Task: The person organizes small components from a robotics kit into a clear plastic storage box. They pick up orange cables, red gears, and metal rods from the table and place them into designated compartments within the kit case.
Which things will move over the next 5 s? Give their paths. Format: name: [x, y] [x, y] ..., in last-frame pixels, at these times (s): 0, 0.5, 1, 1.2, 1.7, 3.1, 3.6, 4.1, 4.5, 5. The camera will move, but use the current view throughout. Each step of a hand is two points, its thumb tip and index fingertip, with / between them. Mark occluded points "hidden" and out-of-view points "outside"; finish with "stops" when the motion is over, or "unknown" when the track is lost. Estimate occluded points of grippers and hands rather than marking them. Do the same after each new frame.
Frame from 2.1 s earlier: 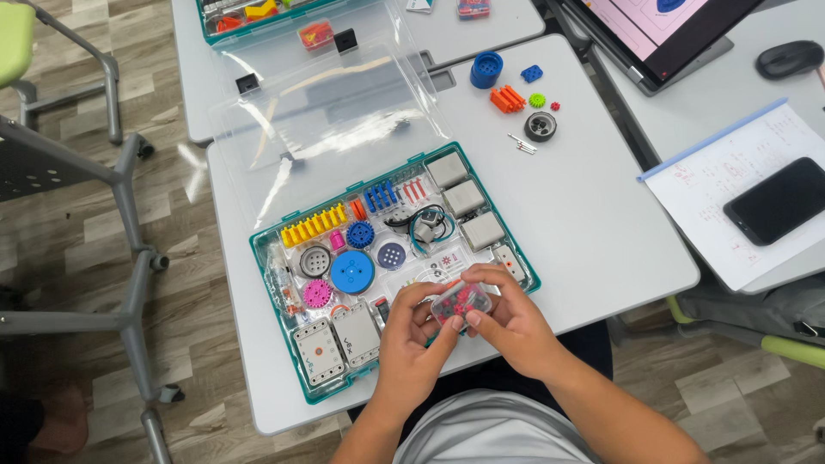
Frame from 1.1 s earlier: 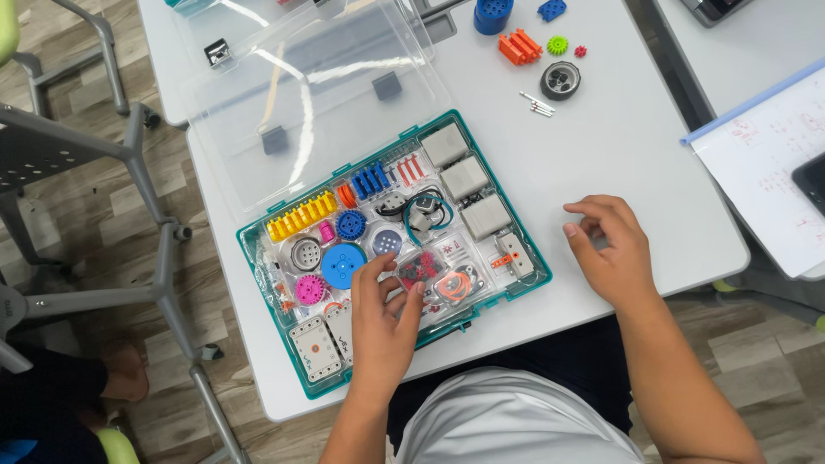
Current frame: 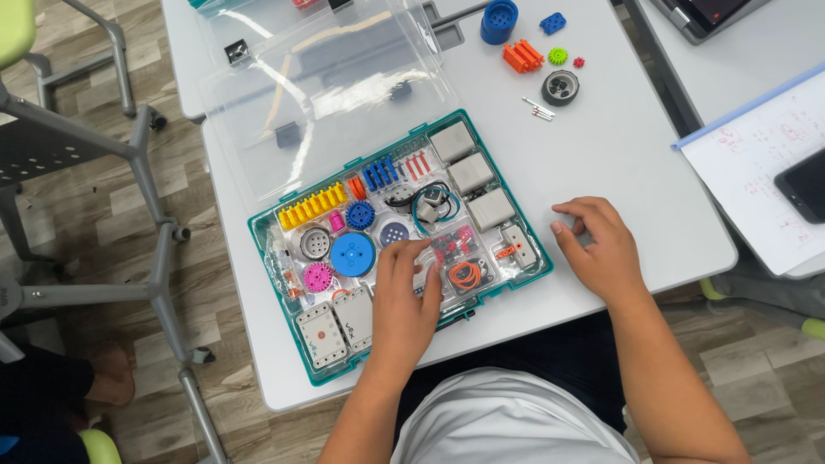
clear kit case lid with black latches: [329, 101] [329, 101] [329, 101] [329, 101] [329, 101] [329, 101] [329, 101] [329, 101] [321, 104] [303, 73]
left hand: [437, 269]/[427, 241] [436, 265]/[434, 230] [442, 256]/[430, 226] [440, 256]/[428, 226] [467, 239]/[455, 188] unknown
right hand: [552, 228]/[555, 210] [549, 231]/[551, 215] [548, 228]/[549, 213] [548, 230]/[549, 215] [545, 229]/[546, 214] [632, 227]/[634, 219] [615, 235]/[620, 220] [594, 219]/[602, 209] [599, 214]/[605, 205] [600, 206]/[608, 198]

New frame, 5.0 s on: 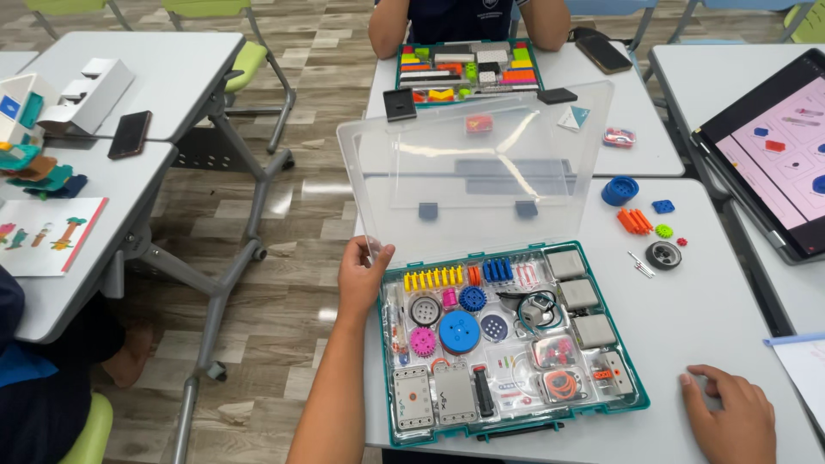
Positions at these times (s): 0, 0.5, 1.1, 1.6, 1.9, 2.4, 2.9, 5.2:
clear kit case lid with black latches: [474, 174] [504, 246] [522, 313] [531, 276] [516, 249] [524, 258] [525, 355] [513, 353]
left hand: [391, 250]/[379, 244] [413, 263]/[384, 246] [432, 390]/[433, 378] [410, 304]/[415, 293] [413, 255]/[424, 245] [421, 265]/[439, 257] [477, 393]/[491, 389] unknown
right hand: [685, 381]/[693, 376] [687, 385]/[695, 374] [667, 372]/[698, 350] [630, 300]/[659, 282] [621, 254]/[638, 230] [631, 260]/[656, 240] [636, 437]/[650, 423] outside

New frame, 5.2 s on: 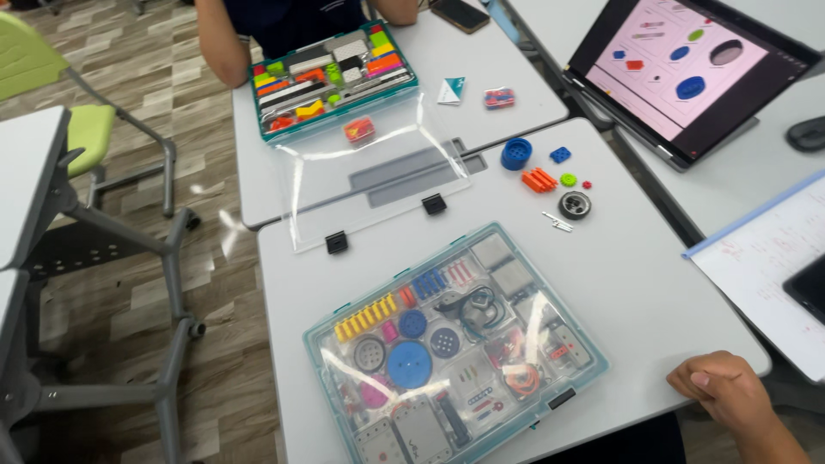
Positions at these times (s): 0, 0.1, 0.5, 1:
right hand: [691, 370]/[717, 391] [680, 360]/[708, 377] [643, 332]/[669, 345] [594, 342]/[596, 324]

